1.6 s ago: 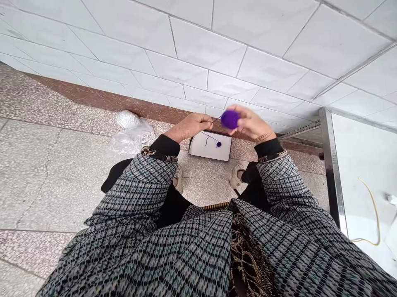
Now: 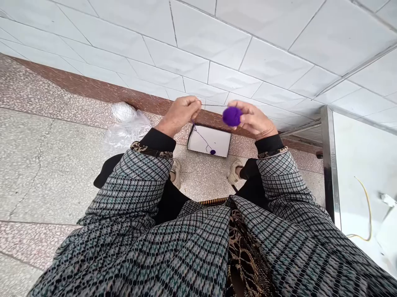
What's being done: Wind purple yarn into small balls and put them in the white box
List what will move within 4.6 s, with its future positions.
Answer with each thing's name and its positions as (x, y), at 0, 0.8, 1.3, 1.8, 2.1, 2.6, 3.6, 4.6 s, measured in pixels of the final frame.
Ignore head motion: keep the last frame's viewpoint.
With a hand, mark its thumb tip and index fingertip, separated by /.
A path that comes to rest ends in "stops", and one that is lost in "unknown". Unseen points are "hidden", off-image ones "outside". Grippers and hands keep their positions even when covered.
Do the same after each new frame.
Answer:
large purple yarn ball: (232, 116) (231, 100) (227, 103) (248, 110) (236, 134) (237, 91) (225, 98) (245, 95)
left hand: (201, 106)/(200, 113) (216, 132)/(214, 138) (218, 129)/(217, 136) (214, 113)/(208, 117) (198, 85)/(188, 101) (222, 130)/(213, 137) (218, 127)/(215, 133) (210, 124)/(208, 129)
right hand: (231, 115)/(225, 109) (223, 105)/(225, 104) (222, 109)/(226, 103) (255, 118)/(232, 103) (241, 138)/(225, 130) (232, 96)/(236, 92) (223, 103)/(227, 98) (250, 94)/(241, 91)

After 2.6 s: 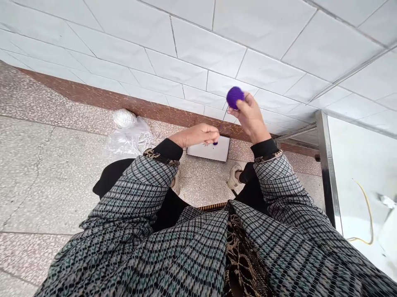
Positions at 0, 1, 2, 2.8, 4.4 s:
large purple yarn ball: (235, 97) (224, 104) (242, 101) (243, 103) (223, 118)
left hand: (221, 135)/(212, 142) (217, 131)/(214, 138) (209, 129)/(207, 134) (214, 127)/(209, 135) (216, 133)/(214, 137)
right hand: (230, 102)/(234, 98) (222, 109)/(225, 104) (247, 100)/(239, 98) (237, 106)/(230, 102) (216, 121)/(221, 114)

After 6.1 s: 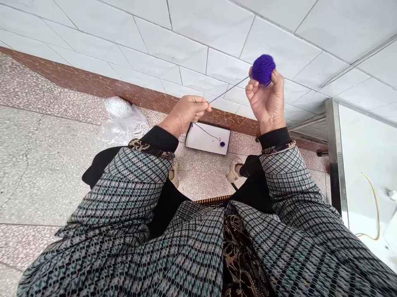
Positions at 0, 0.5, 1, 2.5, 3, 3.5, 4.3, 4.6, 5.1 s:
large purple yarn ball: (264, 69) (226, 118) (222, 130) (261, 72) (249, 73) (233, 85) (221, 114) (231, 123) (234, 112)
left hand: (212, 104)/(208, 112) (214, 109)/(209, 116) (215, 115)/(208, 121) (215, 118)/(212, 123) (216, 123)/(212, 127) (215, 125)/(212, 128) (216, 126)/(214, 131) (215, 113)/(211, 115) (217, 100)/(203, 117)
right hand: (268, 58)/(260, 71) (229, 120)/(225, 108) (224, 133)/(219, 126) (244, 70)/(246, 78) (244, 78)/(244, 79) (228, 92)/(235, 88) (220, 117)/(221, 109) (234, 125)/(221, 117) (238, 114)/(223, 102)

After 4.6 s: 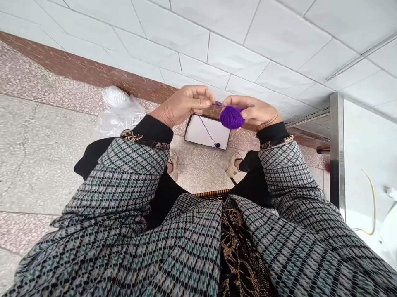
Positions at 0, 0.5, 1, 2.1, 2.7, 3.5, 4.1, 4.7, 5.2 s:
large purple yarn ball: (232, 117) (235, 105) (217, 110) (218, 114) (229, 121) (240, 99) (252, 68) (240, 80) (242, 79)
left hand: (216, 106)/(212, 108) (219, 92)/(204, 110) (213, 86)/(207, 92) (210, 98)/(201, 105) (212, 105)/(207, 112) unknown
right hand: (235, 118)/(222, 110) (240, 107)/(224, 95) (214, 116)/(213, 101) (212, 112)/(213, 105) (231, 122)/(222, 114) (244, 97)/(229, 91) (254, 60)/(252, 71) (240, 83)/(231, 78) (235, 73)/(229, 84)

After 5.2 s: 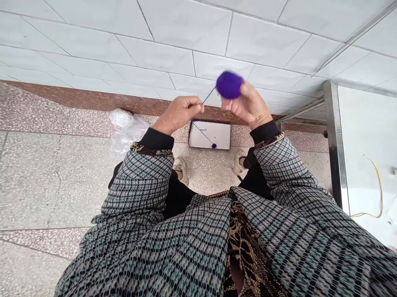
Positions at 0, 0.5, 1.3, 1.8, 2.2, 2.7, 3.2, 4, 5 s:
large purple yarn ball: (230, 85) (219, 104) (242, 76) (220, 104) (210, 124) (210, 128) (212, 99) (213, 118) (215, 97)
left hand: (200, 109)/(201, 116) (201, 109)/(198, 116) (209, 112)/(206, 118) (199, 108)/(200, 114) (204, 114)/(204, 120) (203, 115)/(204, 121) (211, 126)/(211, 132) (208, 121)/(207, 126) (199, 113)/(198, 120)
right hand: (221, 83)/(219, 91) (216, 106)/(212, 99) (241, 77)/(231, 76) (215, 104)/(209, 101) (207, 124)/(207, 111) (207, 128)/(207, 116) (206, 99)/(213, 94) (208, 114)/(210, 102) (210, 98)/(209, 87)

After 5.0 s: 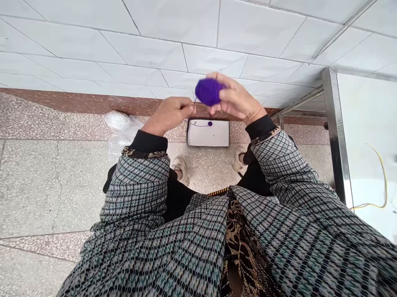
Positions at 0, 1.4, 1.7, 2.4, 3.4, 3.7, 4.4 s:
large purple yarn ball: (210, 92) (232, 60) (204, 122) (204, 109) (205, 110) (216, 97) (206, 115)
left hand: (195, 110)/(193, 117) (197, 116)/(194, 122) (190, 106)/(189, 112) (191, 105)/(188, 112) (202, 124)/(202, 130) unknown
right hand: (203, 93)/(202, 82) (226, 56)/(224, 65) (206, 125)/(204, 109) (205, 110)/(201, 96) (201, 117)/(203, 106) (210, 107)/(214, 97) (201, 115)/(202, 104)

